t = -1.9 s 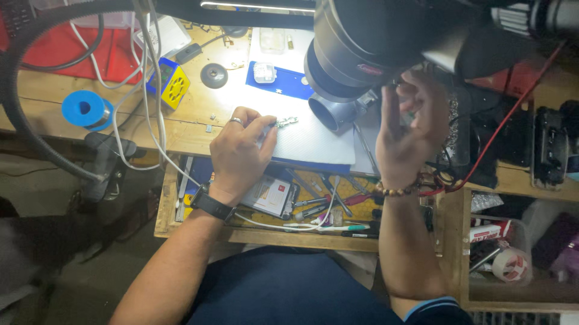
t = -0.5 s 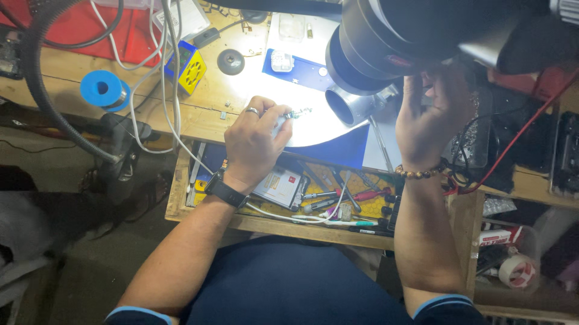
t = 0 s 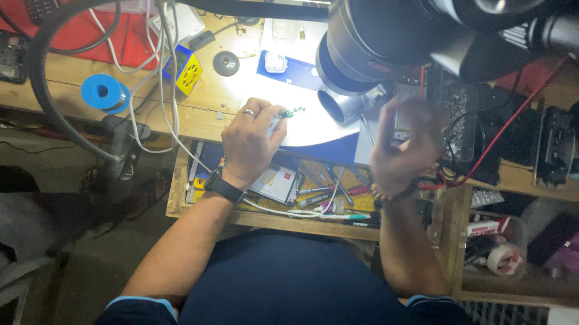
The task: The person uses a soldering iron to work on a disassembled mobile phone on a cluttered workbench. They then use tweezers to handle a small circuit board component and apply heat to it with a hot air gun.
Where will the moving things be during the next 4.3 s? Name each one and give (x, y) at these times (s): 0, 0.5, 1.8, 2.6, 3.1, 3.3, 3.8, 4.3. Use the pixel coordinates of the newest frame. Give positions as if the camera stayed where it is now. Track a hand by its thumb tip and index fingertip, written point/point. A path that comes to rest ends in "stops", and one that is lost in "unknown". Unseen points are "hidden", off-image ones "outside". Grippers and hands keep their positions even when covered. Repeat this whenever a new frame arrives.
small green circuit board: (292, 112) (292, 108) (289, 112) (291, 119) (291, 121) stops
left hand: (284, 120)/(284, 111) (284, 118)/(283, 107) (277, 118)/(277, 109) (278, 122)/(281, 118) (278, 125)/(279, 123) (277, 124)/(279, 122) (279, 126)/(279, 123) (279, 132)/(276, 121)
right hand: (384, 100)/(394, 95) (307, 165)/(322, 140) (312, 155)/(324, 146) stops

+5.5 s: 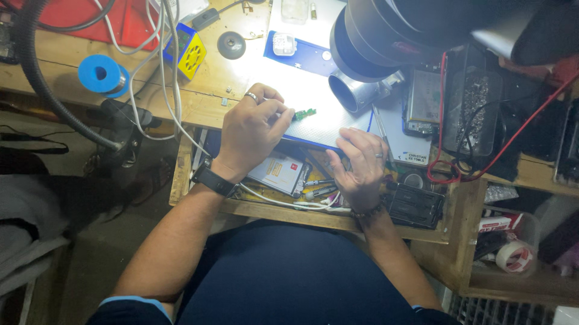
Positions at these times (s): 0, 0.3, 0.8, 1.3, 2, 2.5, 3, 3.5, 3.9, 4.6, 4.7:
curved metal tweezers: hidden hidden hidden hidden hidden (349, 177) (349, 177) (349, 177) (349, 177) (311, 171) (312, 172)
left hand: (291, 113)/(284, 117) (294, 120)/(286, 114) (301, 124)/(294, 104) (305, 124)/(303, 106) (307, 132)/(309, 96) (307, 138)/(304, 100) (299, 132)/(298, 110) (273, 176)/(269, 170) (274, 193)/(266, 191) (273, 202)/(257, 202) (274, 202)/(256, 203)
right hand: (330, 150)/(340, 141) (330, 151)/(339, 142) (330, 151)/(340, 142) (333, 151)/(344, 141) (333, 154)/(344, 140) (425, 160)/(427, 160) (369, 185)/(372, 182) (362, 172)/(367, 169) (360, 177)/(361, 172) (318, 177)/(324, 172) (319, 180)/(324, 174)

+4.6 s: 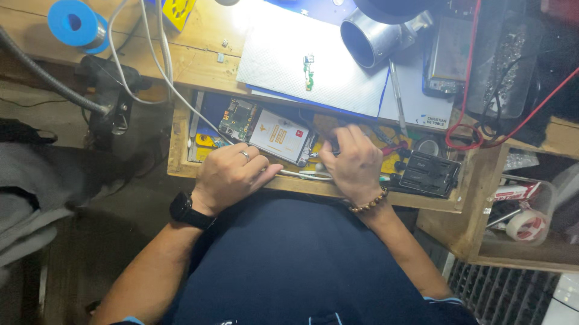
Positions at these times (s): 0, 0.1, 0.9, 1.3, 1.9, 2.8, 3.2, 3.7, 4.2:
curved metal tweezers: (320, 135) (321, 136) (274, 53) outside outside outside (298, 31) (341, 91) (345, 85)
left hand: (278, 169)/(260, 170) (279, 170)/(259, 171) (272, 170)/(251, 173) (266, 170)/(243, 172) (261, 169)/(240, 170) (261, 169)/(241, 169) (263, 168)/(242, 171) (282, 156)/(269, 153) (318, 96)/(319, 77)
right hand: (327, 142)/(334, 137) (329, 145)/(334, 138) (293, 76)/(289, 61) outside outside outside (315, 52)/(315, 38) (351, 103)/(351, 93) (351, 101)/(352, 88)

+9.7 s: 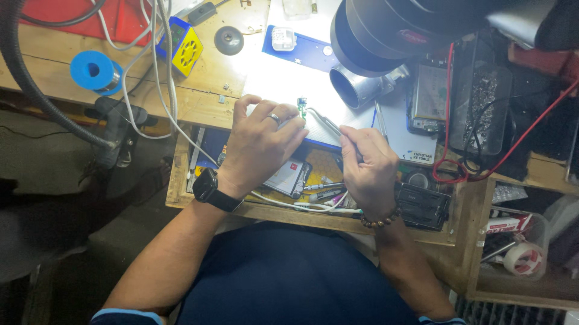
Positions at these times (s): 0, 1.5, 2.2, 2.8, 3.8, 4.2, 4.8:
curved metal tweezers: (331, 126) (337, 137) (342, 133) (343, 134) (340, 129) stops
left hand: (304, 131)/(300, 126) outside outside unknown
right hand: (343, 138)/(343, 126) (345, 152)/(350, 142) (347, 143)/(352, 134) stops

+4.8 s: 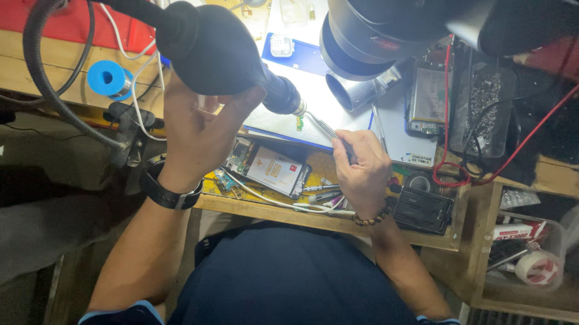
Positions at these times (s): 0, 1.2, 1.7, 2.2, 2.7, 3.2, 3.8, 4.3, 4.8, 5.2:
black hot air gun: (224, 60) (217, 61) (214, 62) (217, 65) (215, 64) (212, 66) (211, 66) (213, 67) (217, 62) (208, 65)
left hand: (259, 94)/(246, 77) (251, 95)/(240, 81) (249, 96)/(235, 81) (251, 101)/(244, 83) (251, 99)/(240, 84) (249, 101)/(239, 87) (248, 102)/(239, 87) (251, 100)/(241, 87) (252, 97)/(242, 79) (245, 100)/(233, 81)

